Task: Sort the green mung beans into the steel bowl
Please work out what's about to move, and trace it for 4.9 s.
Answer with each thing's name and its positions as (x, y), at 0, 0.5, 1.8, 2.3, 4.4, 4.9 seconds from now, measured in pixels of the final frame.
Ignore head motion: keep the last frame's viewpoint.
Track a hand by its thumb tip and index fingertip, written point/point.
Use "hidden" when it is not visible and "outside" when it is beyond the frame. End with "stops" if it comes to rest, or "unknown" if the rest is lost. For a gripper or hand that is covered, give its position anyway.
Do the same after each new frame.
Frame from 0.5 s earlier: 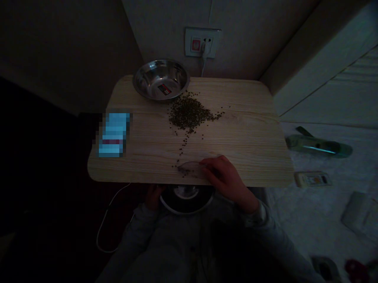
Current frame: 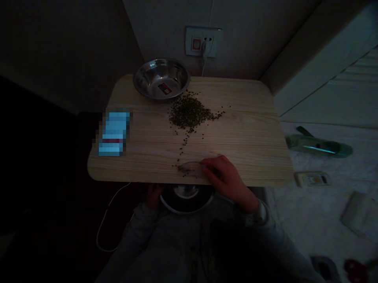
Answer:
clear plastic protractor: (193, 169) (193, 169) (192, 171) (191, 174) (207, 159) (209, 155)
large steel bowl: (187, 197) (187, 198) (186, 197) (186, 197) (187, 187) (189, 189)
left hand: (164, 184)/(166, 181) (164, 184)/(166, 180) (164, 185)/(166, 181) (164, 184)/(166, 184) (167, 185)/(168, 172) (167, 188)/(169, 173)
right hand: (205, 171)/(199, 165) (206, 170)/(200, 165) (204, 172)/(199, 167) (203, 175)/(197, 170) (219, 157)/(216, 152) (220, 157)/(217, 151)

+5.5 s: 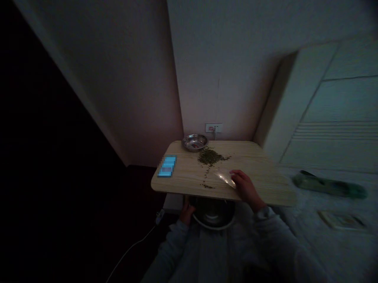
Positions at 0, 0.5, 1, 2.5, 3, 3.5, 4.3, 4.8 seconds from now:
clear plastic protractor: (226, 178) (222, 176) (219, 181) stops
right hand: (232, 176)/(230, 175) (231, 178)/(228, 176) (229, 181)/(225, 179) (228, 182)/(224, 180) stops

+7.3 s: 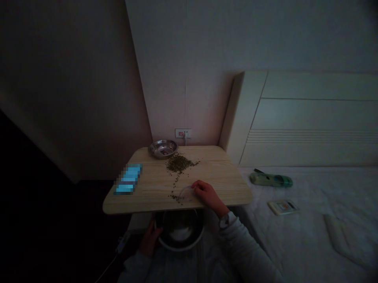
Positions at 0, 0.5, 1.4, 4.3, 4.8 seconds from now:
clear plastic protractor: (187, 193) (187, 193) (186, 196) (212, 191) (212, 191)

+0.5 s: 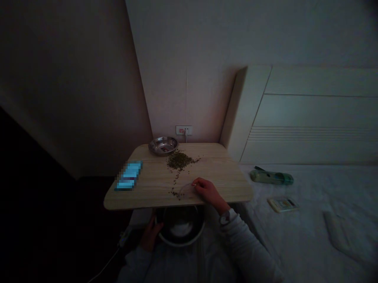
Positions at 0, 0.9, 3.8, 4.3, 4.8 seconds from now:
clear plastic protractor: (187, 189) (187, 192) (212, 188) stops

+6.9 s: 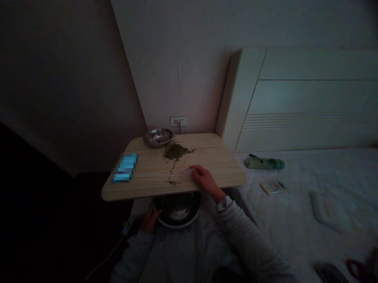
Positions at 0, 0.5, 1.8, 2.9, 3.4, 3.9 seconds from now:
right hand: (193, 174)/(189, 169) (194, 176)/(188, 171) (193, 178)/(187, 174) (194, 177)/(188, 172) (194, 178)/(187, 174) (193, 179)/(186, 176)

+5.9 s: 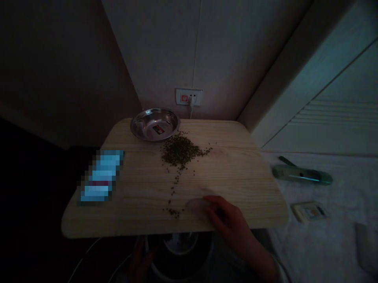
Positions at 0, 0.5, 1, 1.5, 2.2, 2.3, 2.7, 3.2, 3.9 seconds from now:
clear plastic protractor: (197, 208) (199, 204) (200, 191) (197, 193) (192, 196) (194, 197) (193, 198) (190, 201) (190, 202)
large steel bowl: (180, 253) (182, 250) (181, 239) (180, 230) stops
left hand: (150, 244)/(149, 234) (150, 243)/(149, 235) (154, 235)/(153, 218) (157, 234)/(157, 211) (157, 236)/(157, 211) (157, 236)/(158, 211) stops
right hand: (208, 211)/(202, 201) (208, 209)/(203, 200) (210, 193)/(203, 182) (209, 194)/(202, 184) (207, 196)/(199, 184) (207, 197)/(198, 186) (206, 199)/(197, 188) (203, 203)/(195, 190) (203, 202)/(195, 191)

